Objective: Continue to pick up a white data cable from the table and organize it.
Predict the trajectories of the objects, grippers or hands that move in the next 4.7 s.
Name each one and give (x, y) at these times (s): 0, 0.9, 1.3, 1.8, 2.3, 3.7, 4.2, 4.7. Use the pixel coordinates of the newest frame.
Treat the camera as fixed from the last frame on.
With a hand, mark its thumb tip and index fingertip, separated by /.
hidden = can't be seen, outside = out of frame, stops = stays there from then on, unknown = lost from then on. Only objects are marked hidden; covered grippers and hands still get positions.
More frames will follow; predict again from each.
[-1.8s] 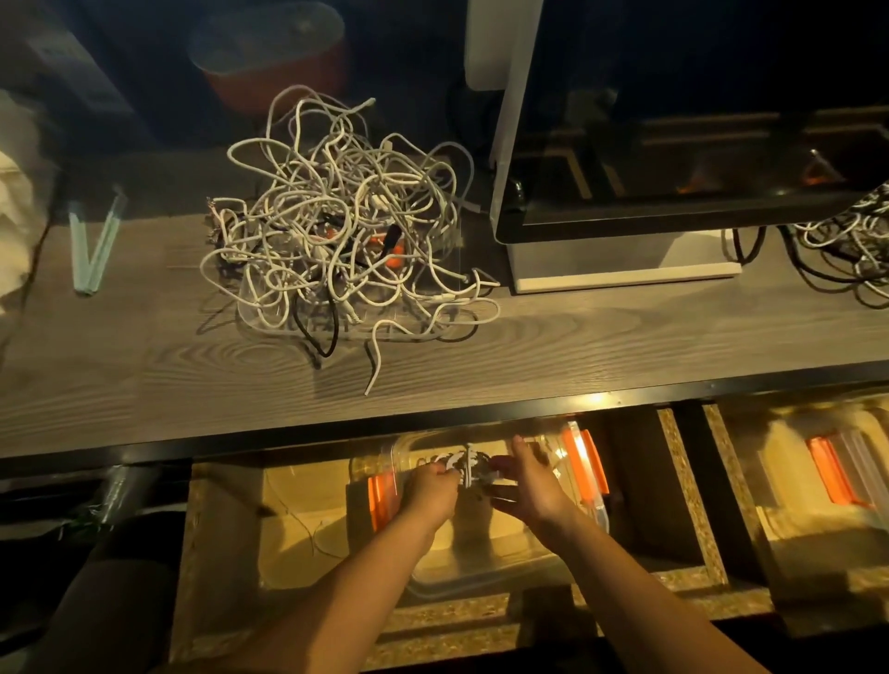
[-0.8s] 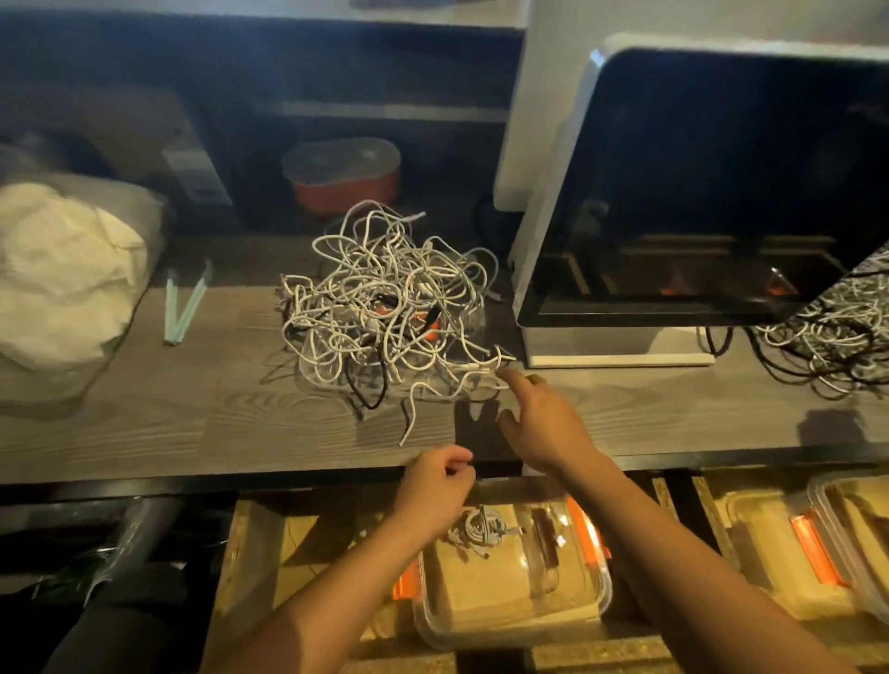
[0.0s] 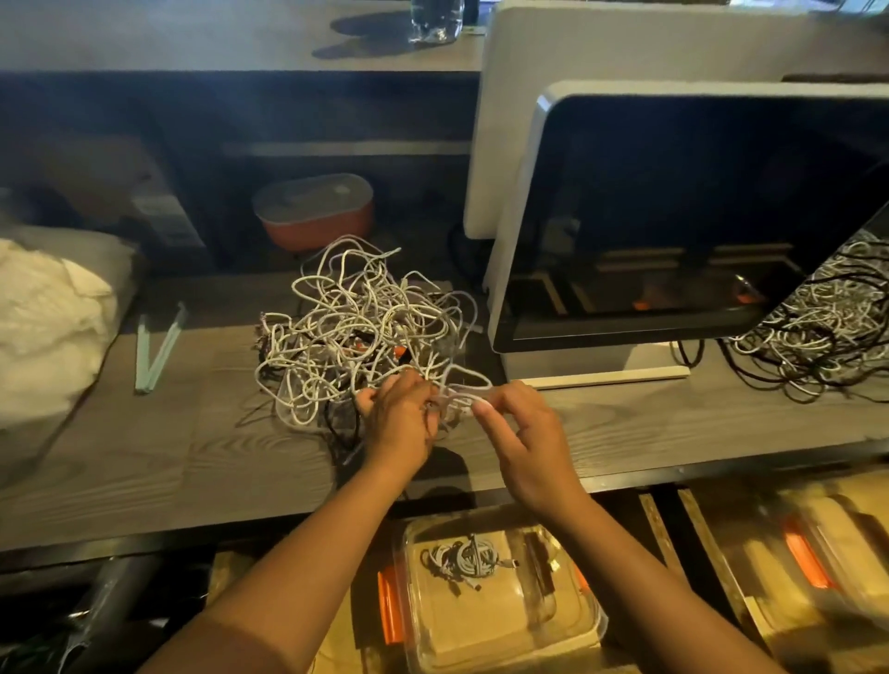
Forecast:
long white data cable: (464, 395) (493, 412) (476, 380) (479, 423) (505, 405) (526, 408) (482, 420) (500, 411)
left hand: (432, 401)/(440, 402) (434, 388)/(431, 350) (491, 414)/(484, 386) (447, 371)/(456, 366) (457, 372)/(451, 375) (456, 377)/(461, 376) (458, 370)/(460, 360) (464, 390)/(455, 373)
right hand: (471, 399)/(472, 421) (504, 410)/(496, 420) (475, 366)/(452, 380) (480, 451)/(494, 451) (508, 356)/(503, 374) (509, 383)/(484, 373) (452, 423)/(452, 432) (488, 387)/(479, 401)

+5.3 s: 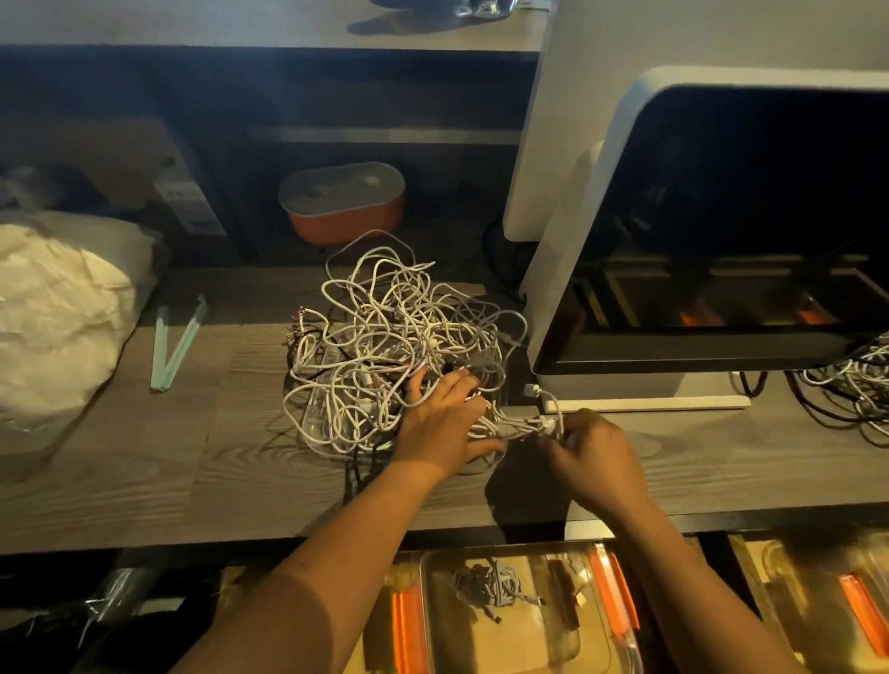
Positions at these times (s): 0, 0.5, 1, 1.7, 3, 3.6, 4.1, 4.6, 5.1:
long white data cable: (545, 421) (568, 456) (537, 463) (570, 423) (536, 455) (495, 495) (545, 455) (553, 430) (541, 407)
left hand: (502, 435)/(483, 408) (505, 435)/(482, 397) (489, 424)/(483, 387) (514, 423)/(520, 405) (484, 445)/(500, 456) (464, 336)/(492, 335) (486, 371)/(508, 346) (509, 454)/(531, 458) (505, 376)/(543, 359)
right hand: (538, 432)/(549, 435) (563, 420)/(551, 428) (515, 486)/(521, 460) (551, 422)/(554, 430) (534, 430)/(526, 437) (458, 474)/(453, 473) (532, 449)/(514, 449) (554, 416)/(554, 430) (550, 431)/(548, 434)

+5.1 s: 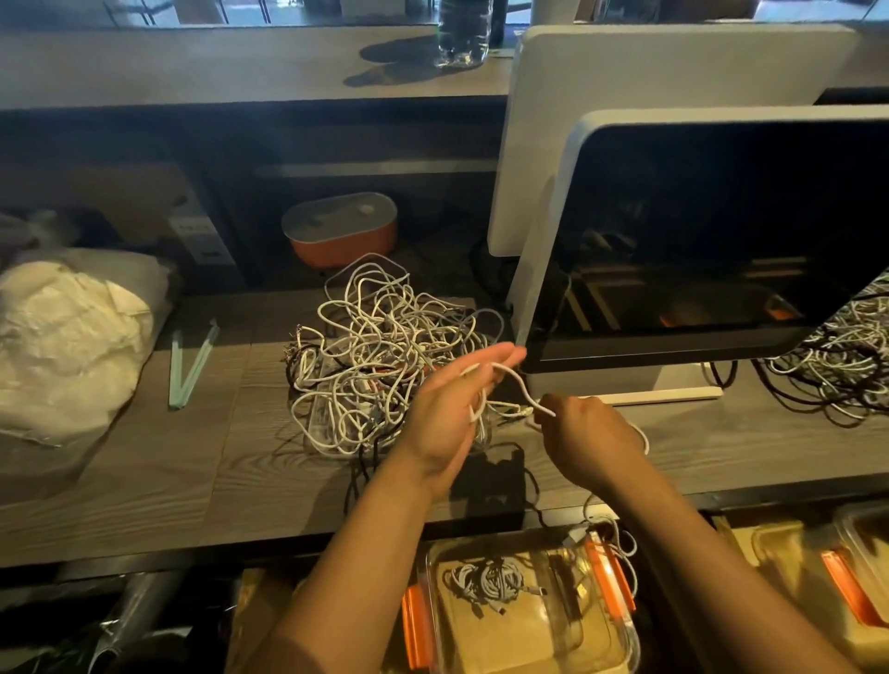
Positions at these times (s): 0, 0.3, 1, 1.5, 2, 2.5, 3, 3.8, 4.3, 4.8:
long white data cable: (525, 396) (500, 438) (535, 407) (507, 407) (485, 401) (497, 403) (510, 409) (485, 392) (512, 403) (519, 439)
left hand: (491, 368)/(522, 350) (512, 317)/(536, 326) (533, 431)/(506, 425) (504, 394)/(536, 368) (463, 314)/(479, 316) (489, 342)/(479, 373) (482, 446)/(482, 445) (482, 317)/(506, 320) (517, 347)/(504, 361) (496, 470)/(505, 468)
right hand: (536, 419)/(535, 423) (489, 461)/(487, 466) (571, 381)/(570, 369) (556, 396)/(548, 374) (476, 436)/(472, 440) (518, 404)/(508, 412) (521, 379)/(503, 390) (459, 429)/(465, 451) (529, 399)/(518, 395) (544, 425)/(513, 412)

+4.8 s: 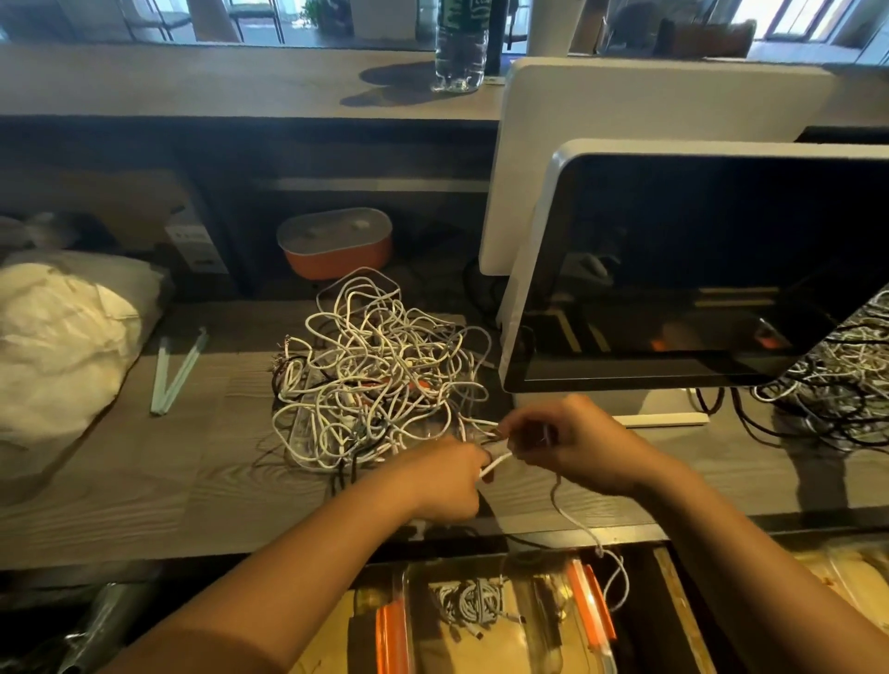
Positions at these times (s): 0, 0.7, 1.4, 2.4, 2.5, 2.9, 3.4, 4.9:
long white data cable: (496, 460) (468, 409) (495, 435) (467, 431) (482, 417) (483, 401) (451, 386) (474, 400)
left hand: (472, 491)/(482, 489) (479, 317)/(503, 316) (492, 469)/(490, 423) (451, 370)/(444, 340) (482, 387)/(454, 351) (467, 426)/(483, 398) (453, 321)/(467, 301) (474, 349)/(485, 335)
right hand: (521, 447)/(490, 433) (470, 516)/(441, 511) (541, 415)/(535, 420) (497, 427)/(497, 427) (510, 412)/(509, 412) (534, 369)/(529, 370) (442, 450)/(437, 461) (450, 456)/(445, 447)

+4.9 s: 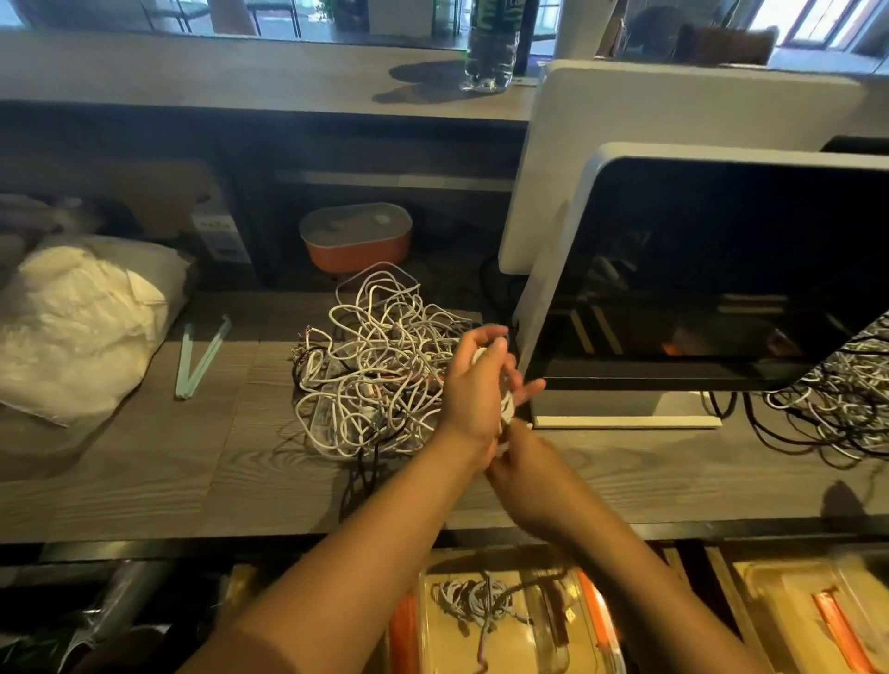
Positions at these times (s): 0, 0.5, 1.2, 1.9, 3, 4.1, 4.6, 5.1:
long white data cable: (499, 392) (493, 422) (519, 450) (526, 473) (529, 452) (514, 414) (503, 432) (544, 480)
left hand: (501, 342)/(512, 329) (508, 356)/(539, 406) (530, 426)/(535, 443) (516, 444)/(531, 460) (504, 435)/(514, 436) (501, 370)/(511, 404) (490, 405)/(477, 414) (522, 435)/(532, 472)
right hand: (473, 446)/(468, 437) (475, 445)/(498, 407) (516, 440)/(512, 438) (528, 442)/(516, 455) (544, 418)/(512, 445) (488, 414)/(476, 448) (514, 412)/(514, 397) (518, 426)/(519, 417)

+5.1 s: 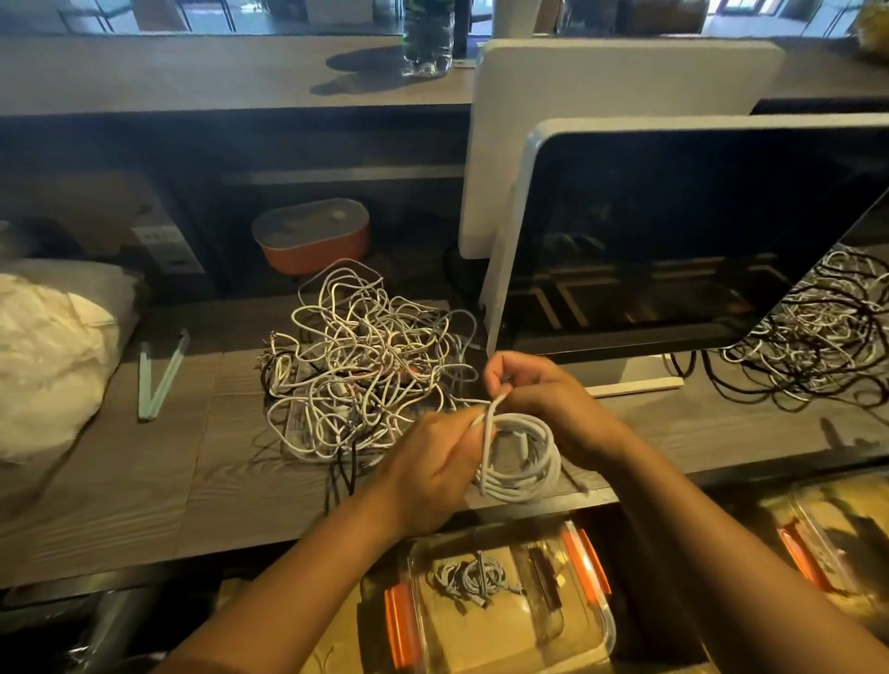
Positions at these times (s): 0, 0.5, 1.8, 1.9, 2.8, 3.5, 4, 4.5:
long white data cable: (517, 456) (494, 427) (503, 470) (486, 444) (460, 404) (465, 416) (496, 431) (492, 432)
left hand: (490, 415)/(504, 449) (463, 390)/(470, 434) (478, 428)/(501, 459) (456, 408)/(489, 422) (476, 409)/(502, 416) (469, 411)/(502, 412) (451, 400)/(482, 410) (451, 406)/(486, 415)
right hand: (488, 407)/(488, 398) (456, 429)/(457, 451) (473, 444)/(479, 447) (470, 436)/(467, 445) (487, 466)/(462, 437) (487, 436)/(481, 463) (477, 451)/(461, 436) (489, 460)/(473, 440)

